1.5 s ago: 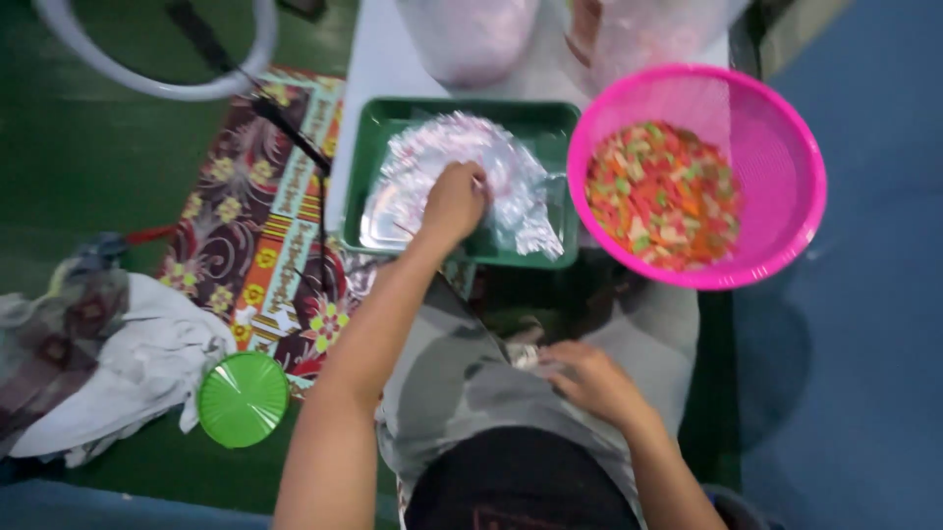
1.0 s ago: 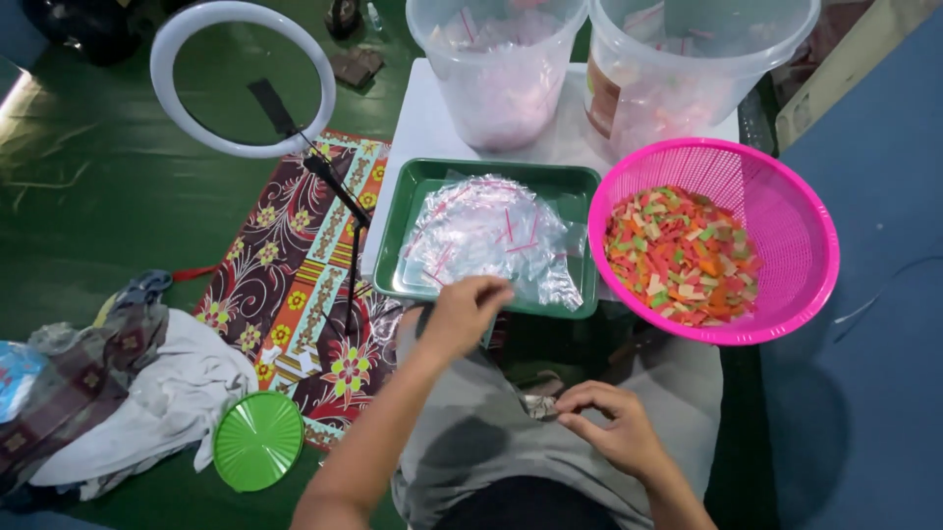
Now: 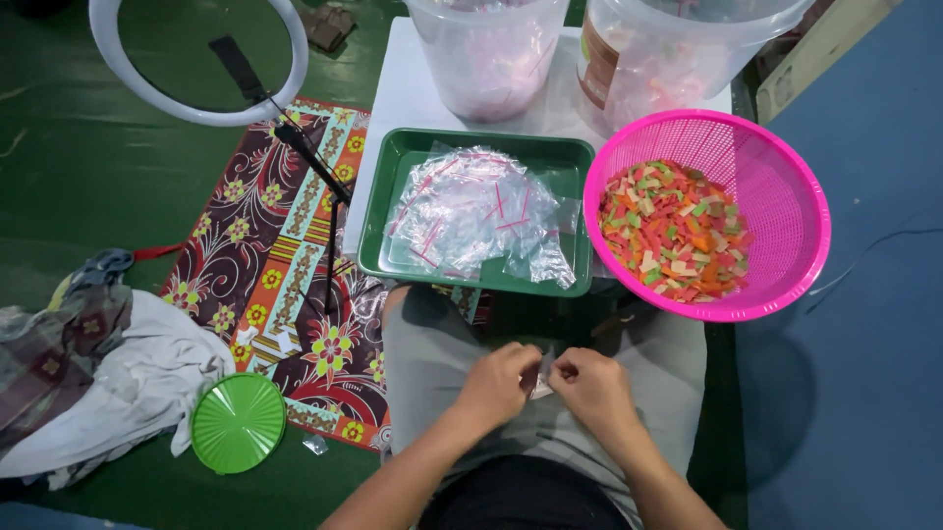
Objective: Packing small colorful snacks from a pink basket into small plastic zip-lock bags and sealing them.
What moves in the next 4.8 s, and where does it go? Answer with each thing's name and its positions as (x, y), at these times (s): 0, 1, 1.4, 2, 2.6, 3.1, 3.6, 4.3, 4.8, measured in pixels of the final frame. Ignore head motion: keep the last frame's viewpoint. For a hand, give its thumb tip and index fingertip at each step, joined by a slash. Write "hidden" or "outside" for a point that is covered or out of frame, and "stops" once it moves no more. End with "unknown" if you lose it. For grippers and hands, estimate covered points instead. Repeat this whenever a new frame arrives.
small clear zip-lock bag: (542, 374) (511, 370) (514, 364) (497, 271) (509, 260) (520, 297) (515, 337) (535, 323) hidden
left hand: (529, 379)/(537, 364) (509, 377)/(508, 374) (505, 373)/(508, 365) (486, 279)/(486, 268) (500, 274)/(490, 257) (504, 306)/(517, 297) (512, 332)/(511, 330) (519, 340)/(516, 319) (506, 375)/(511, 353)
right hand: (558, 375)/(560, 371) (663, 285)/(672, 267) (685, 265)/(676, 255) (621, 242)/(625, 222) (526, 269)/(523, 235) (529, 309)/(531, 297) (526, 330)/(525, 330) (546, 317)/(547, 312) (785, 74)/(831, 66)

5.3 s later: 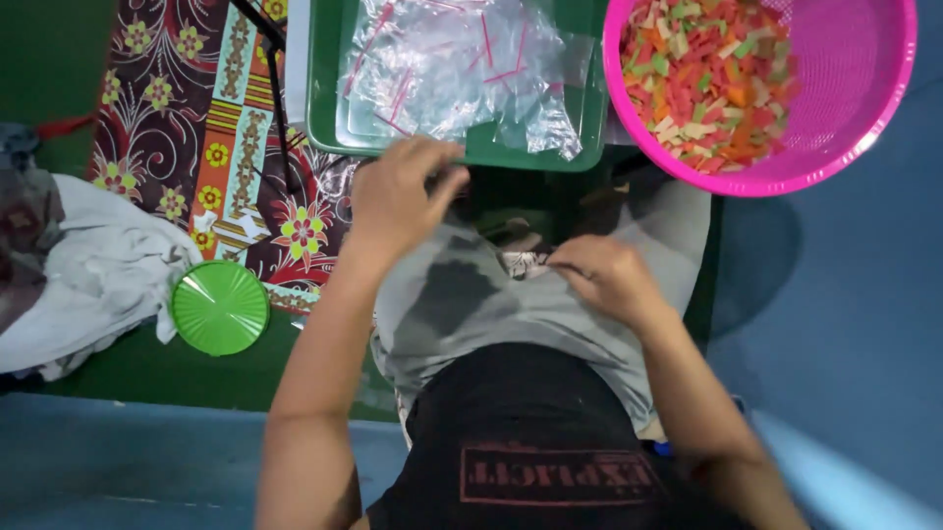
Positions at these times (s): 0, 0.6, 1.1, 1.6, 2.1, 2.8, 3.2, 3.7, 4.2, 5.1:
small clear zip-lock bag: hidden (453, 132) (508, 225) (531, 269) (519, 263) (534, 273) (523, 228) (504, 211) (514, 114) (524, 105)
small pale snack piece: hidden hidden hidden hidden hidden hidden hidden hidden (680, 69) (530, 101)
left hand: (460, 175)/(455, 153) (447, 122)/(443, 124) (482, 210)/(498, 210) (524, 275)/(534, 255) (516, 275)/(512, 267) (490, 286)/(508, 283) (507, 240)/(514, 229) (492, 229)/(496, 215) (496, 128)/(501, 126) (514, 132)/(500, 103)
right hand: (562, 271)/(554, 260) (557, 286)/(554, 273) (528, 236)/(532, 217) (536, 271)/(538, 267) (527, 276)/(541, 267) (551, 290)/(557, 288) (680, 137)/(694, 98) (703, 110)/(697, 90) (691, 84)/(690, 69) (546, 105)/(536, 80)

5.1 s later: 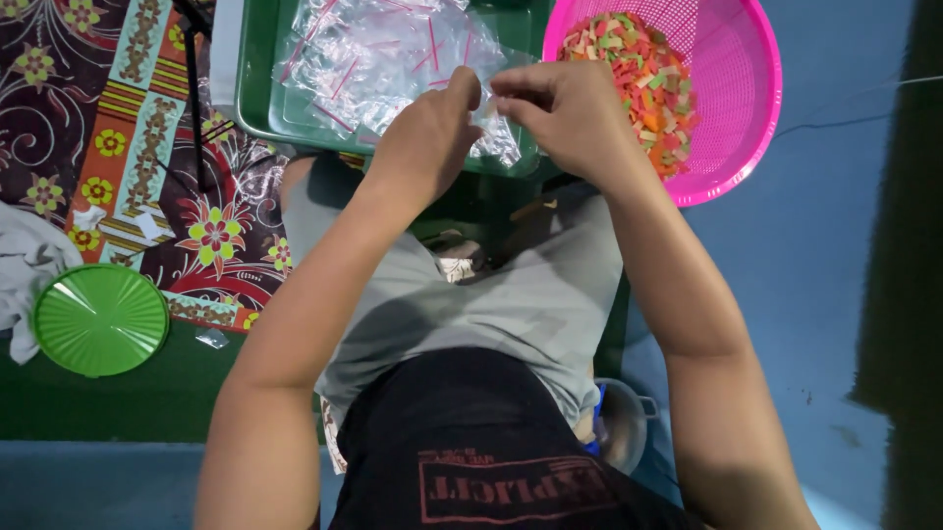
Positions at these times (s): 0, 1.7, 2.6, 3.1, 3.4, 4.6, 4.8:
clear plastic Cleo water bottle: hidden hidden outside outside (723, 336) (545, 285) (612, 290)
orange bottle cap: hidden hidden hidden outside (754, 316) (456, 267) (426, 249)
left hand: (474, 132)/(462, 101) (459, 270)/(463, 253) (385, 250)/(389, 233) (438, 269)/(448, 245) (553, 316)/(569, 258) (472, 267)/(456, 279) (440, 234)/(428, 271)
right hand: (507, 105)/(498, 81) outside outside outside (701, 370)/(710, 309) (522, 296)/(545, 248) (576, 300)/(629, 246)

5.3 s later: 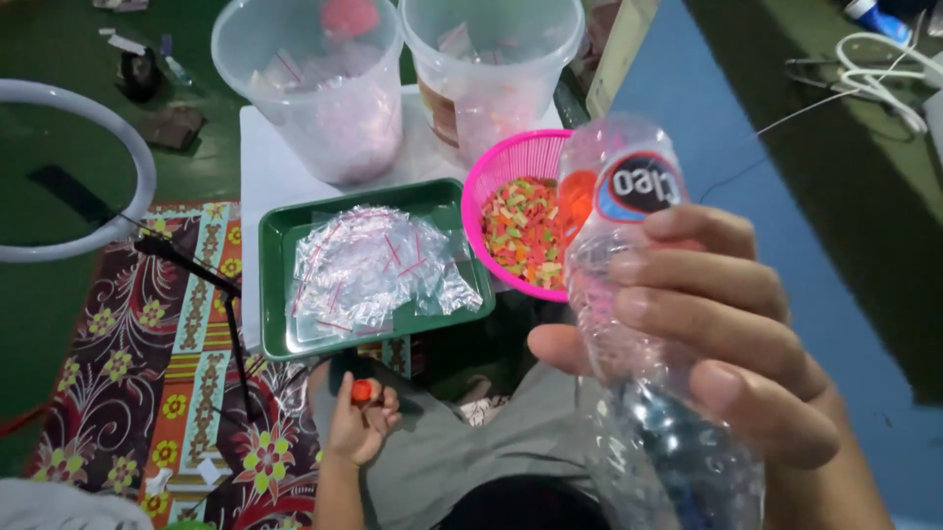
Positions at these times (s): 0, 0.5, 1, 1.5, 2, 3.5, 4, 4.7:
clear plastic Cleo water bottle: (648, 331) (772, 298) (758, 275) (555, 389) (478, 391) (872, 226) hidden hidden
orange bottle cap: (361, 390) (362, 379) (366, 383) (385, 404) (426, 401) hidden hidden hidden
left hand: (346, 374)/(369, 398) (348, 362)/(372, 385) (350, 367)/(377, 388) (371, 386)/(392, 404) (441, 425)/(427, 387) (411, 402)/(398, 377) (394, 403)/(386, 387) (385, 293)/(380, 280)
right hand: (546, 350)/(697, 380) (551, 323)/(889, 525) (543, 337)/outside (493, 406)/(558, 378) (489, 420)/(470, 363) outside unknown

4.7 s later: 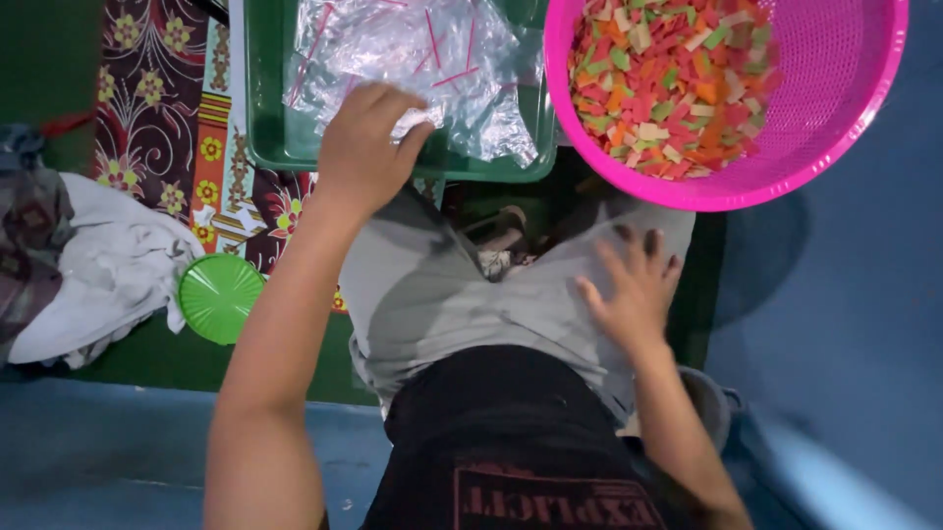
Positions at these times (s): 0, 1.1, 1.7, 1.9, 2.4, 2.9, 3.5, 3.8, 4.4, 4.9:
small clear zip-lock bag: hidden (494, 257) (485, 299) (488, 321) (423, 257) (421, 214) (454, 120) (464, 112) (447, 132) (450, 144)
small green snack piece: hidden hidden hidden hidden hidden hidden (588, 70) (474, 109) hidden hidden
small red snack piece: hidden hidden hidden hidden hidden hidden hidden hidden (599, 97) (502, 133)
left hand: (425, 127)/(421, 107) (497, 293)/(490, 282) (475, 315)/(481, 312) (468, 333)/(469, 325) (413, 266)/(411, 253) (406, 223)/(405, 212) (446, 131)/(451, 121) (461, 135)/(449, 101) (445, 145)/(431, 122) (453, 160)/(437, 138)
right hand: (594, 275)/(618, 239) (490, 295)/(503, 284) (502, 306)/(504, 303) (502, 323)/(511, 319) (615, 56)/(615, 26) (617, 35)/(613, 18) (591, 78)/(595, 49) (490, 121)/(474, 90) (624, 98)/(615, 82) (523, 128)/(517, 114)

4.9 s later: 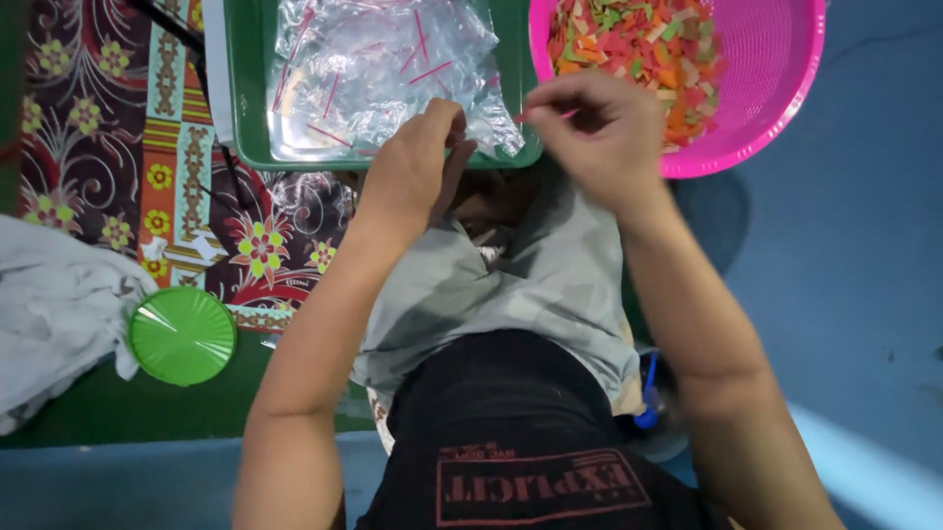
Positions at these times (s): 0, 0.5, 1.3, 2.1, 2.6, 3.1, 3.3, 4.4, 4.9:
small clear zip-lock bag: (466, 132) (499, 163) (509, 256) (625, 103) hidden hidden hidden hidden hidden
small clear zip-lock bag: hidden hidden hidden hidden hidden (332, 45) (395, 114) (504, 231) (505, 237)
left hand: (468, 149)/(453, 127) (484, 167)/(494, 152) (495, 266)/(504, 258) (473, 270)/(476, 245) (364, 84)/(347, 52) (338, 38)/(337, 36) (387, 104)/(394, 109) (504, 266)/(498, 260) (499, 255)/(503, 247)
right hand: (541, 113)/(536, 98) (501, 174)/(514, 151) (522, 266)/(518, 259) (599, 108)/(603, 81) (528, 247)/(528, 247) (521, 252)/(519, 240) (505, 249)/(505, 203) (505, 263)/(518, 249) (518, 245)/(518, 244)

